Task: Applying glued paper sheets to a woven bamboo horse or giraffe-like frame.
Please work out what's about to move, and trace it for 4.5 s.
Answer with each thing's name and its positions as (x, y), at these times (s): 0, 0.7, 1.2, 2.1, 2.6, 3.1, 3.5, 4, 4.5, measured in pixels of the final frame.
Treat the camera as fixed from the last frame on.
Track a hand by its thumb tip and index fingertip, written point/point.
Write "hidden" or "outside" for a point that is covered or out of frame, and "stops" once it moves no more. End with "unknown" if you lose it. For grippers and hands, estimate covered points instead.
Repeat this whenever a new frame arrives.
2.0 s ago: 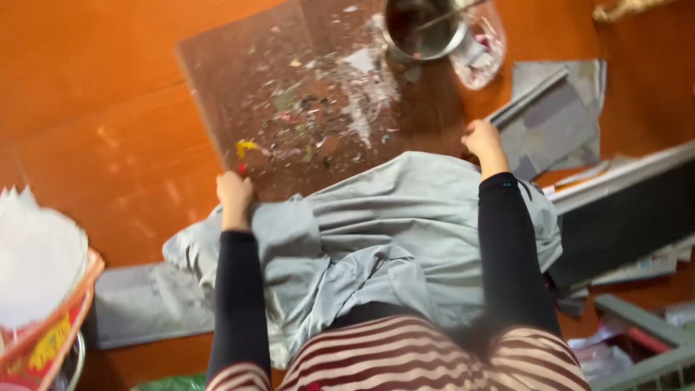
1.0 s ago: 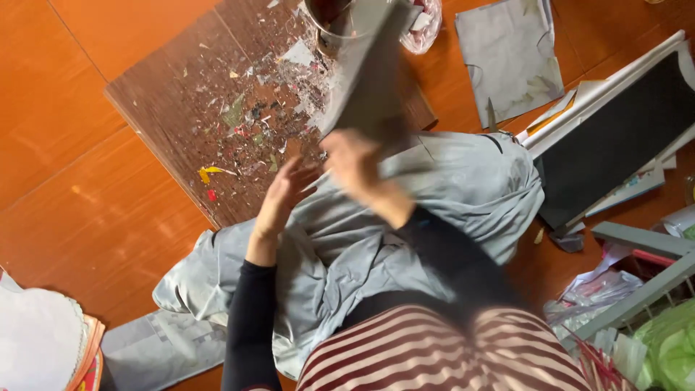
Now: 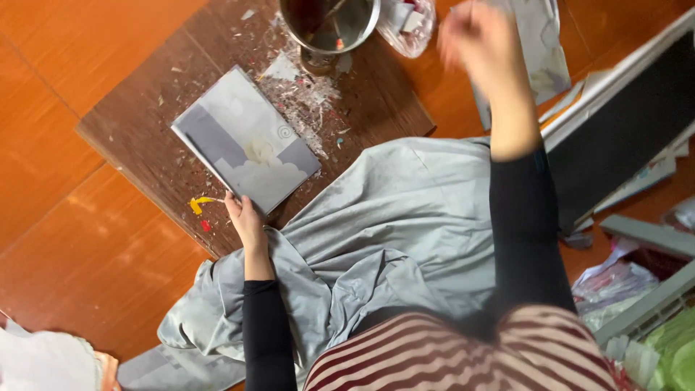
stack of folded grey patterned paper: (247, 139) (246, 135) (249, 130) (220, 112) stops
grey paper sheet with notches: (538, 54) (498, 47) (454, 56) (269, 176) (278, 177) (256, 181) (238, 185) (225, 173) (225, 154)
left hand: (246, 196)/(235, 185) (246, 188)/(236, 177) (257, 181)/(245, 171) (249, 205)/(272, 192) (259, 188)/(266, 183) (248, 199)/(249, 192) (237, 211)/(232, 204) (223, 202)/(209, 186) (223, 189)/(213, 179)
right hand: (426, 103)/(414, 106) (451, 54)/(452, 52) (417, 81)/(422, 80) (274, 217)/(269, 216) unknown

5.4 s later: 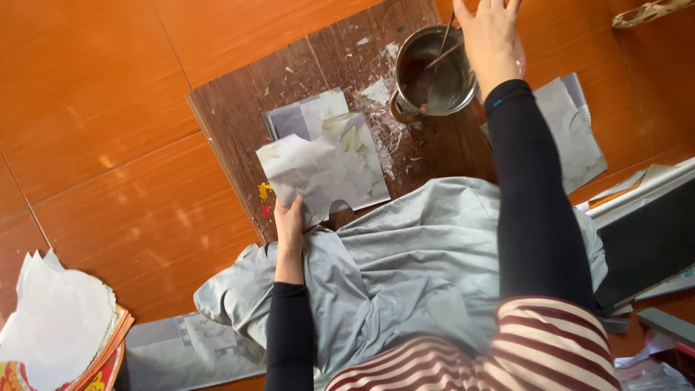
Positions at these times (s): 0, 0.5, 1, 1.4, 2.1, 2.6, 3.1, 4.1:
pair of wooden glue sticks: (447, 49) (462, 54) (465, 68) (465, 70) (441, 100) (431, 146) (360, 145) (352, 146)
right hand: (481, 22)/(462, 4) (470, 31)/(465, 17) (481, 89)/(482, 86) (474, 94)/(475, 98) (455, 116)/(458, 118) (440, 178)/(428, 176) (377, 191)/(363, 165) (381, 186)/(375, 158)

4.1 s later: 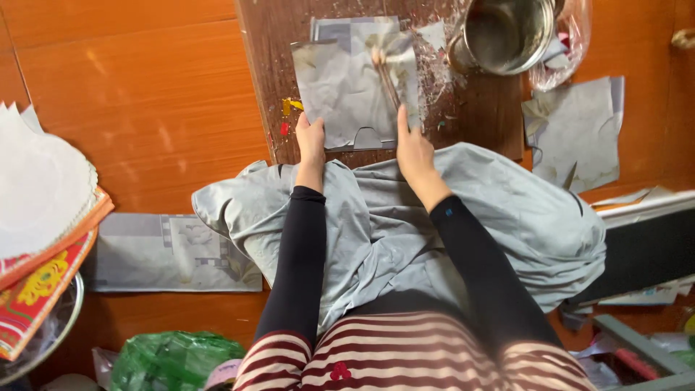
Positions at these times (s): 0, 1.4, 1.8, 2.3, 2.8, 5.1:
grey paper sheet with notches: (355, 92) (353, 86) (359, 102) (360, 88) (359, 82) (379, 99)
pair of wooden glue sticks: (389, 87) (335, 59) (341, 171) (327, 91) (358, 130) (522, 81)
left hand: (320, 116)/(319, 104) (309, 123)/(315, 120) (303, 122)/(310, 121) (313, 122)/(318, 122) (315, 115)/(317, 117) (452, 144)/(444, 145)
right hand: (415, 133)/(417, 101) (358, 115)/(348, 85) (365, 201)/(352, 180) (358, 125)/(344, 100) (392, 148)/(394, 144) outside

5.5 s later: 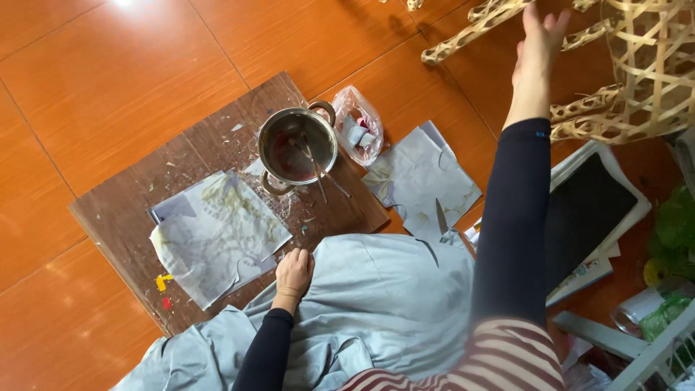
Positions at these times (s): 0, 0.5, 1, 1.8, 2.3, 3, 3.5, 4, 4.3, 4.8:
grey paper sheet with notches: (220, 239) (220, 239) (220, 239) (220, 239) (238, 259) (221, 266) (249, 264) (157, 341) (163, 346) (188, 326)
woven bamboo animal frame: (652, 67) (650, 60) (530, 135) outside outside (85, 382) (125, 355) (101, 377) (104, 377) (113, 368)
left hand: (312, 254)/(305, 259) (316, 265)/(309, 271) (320, 270)/(317, 272) outside outside outside outside/(165, 378) outside/(128, 362) (140, 350)/(146, 326) (107, 356)/(132, 341)
right hand: (528, 6)/(569, 5) outside outside outside (190, 242)/(183, 236) (246, 259)/(247, 251) (256, 258)/(265, 255) outside outside (237, 262)/(238, 282)

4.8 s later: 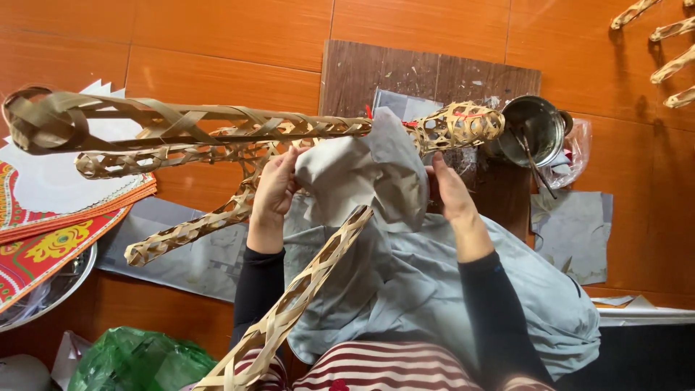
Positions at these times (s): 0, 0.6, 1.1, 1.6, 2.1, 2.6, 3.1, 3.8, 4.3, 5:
grey paper sheet with notches: (364, 174) (374, 167) (376, 162) (364, 153) (356, 153) (352, 149) (353, 148) (356, 148) (370, 137) (353, 114)
woven bamboo animal frame: (299, 157) (302, 159) (307, 158) (307, 154) (309, 151) (308, 149) (312, 146) (314, 148) (308, 151) (309, 129)
left hand: (295, 147)/(310, 153) (305, 148)/(311, 153) (308, 137)/(294, 124) (301, 122)/(291, 109) (302, 116)/(297, 87) (301, 103)/(303, 90) (302, 86)/(300, 79) (349, 106)/(346, 95) (348, 134)/(349, 109) (328, 81)/(326, 96)
right hand: (441, 157)/(413, 175) (437, 151)/(440, 152) (440, 137)/(447, 134) (364, 181)/(356, 127) (367, 182)/(352, 122) (367, 180)/(352, 117) (368, 178)/(355, 115) (366, 181)/(354, 117) (355, 163)/(358, 112) (362, 106)/(371, 74)

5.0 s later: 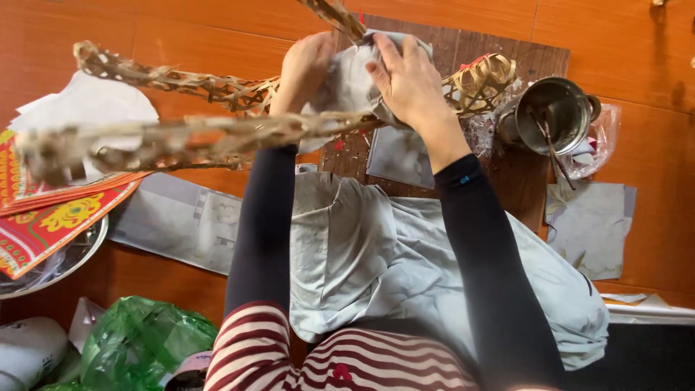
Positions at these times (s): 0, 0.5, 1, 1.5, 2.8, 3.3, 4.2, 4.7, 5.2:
grey paper sheet with notches: (356, 81) (344, 73) (336, 79) (338, 78) (389, 142) (393, 134) (389, 134) (387, 149) (389, 138)
woven bamboo animal frame: (309, 98) (302, 103) (295, 108) (298, 105) (327, 136) (330, 133) (323, 135) (326, 132) (323, 129)
left hand: (331, 43)/(329, 60) (353, 134)/(357, 111) (384, 134)/(361, 109) (375, 150)/(369, 132) (390, 118)/(392, 92) (393, 117)/(395, 95) (390, 116)/(368, 116) (385, 115)/(374, 104) (387, 100)/(388, 90)
right hand: (366, 71)/(377, 35) (361, 44)/(377, 4) (358, 47)/(371, 14) (359, 45)/(373, 11) (433, 101)/(429, 102) (408, 84)/(417, 58) (415, 79)/(465, 31) (383, 124)/(380, 90) (438, 86)/(415, 83)

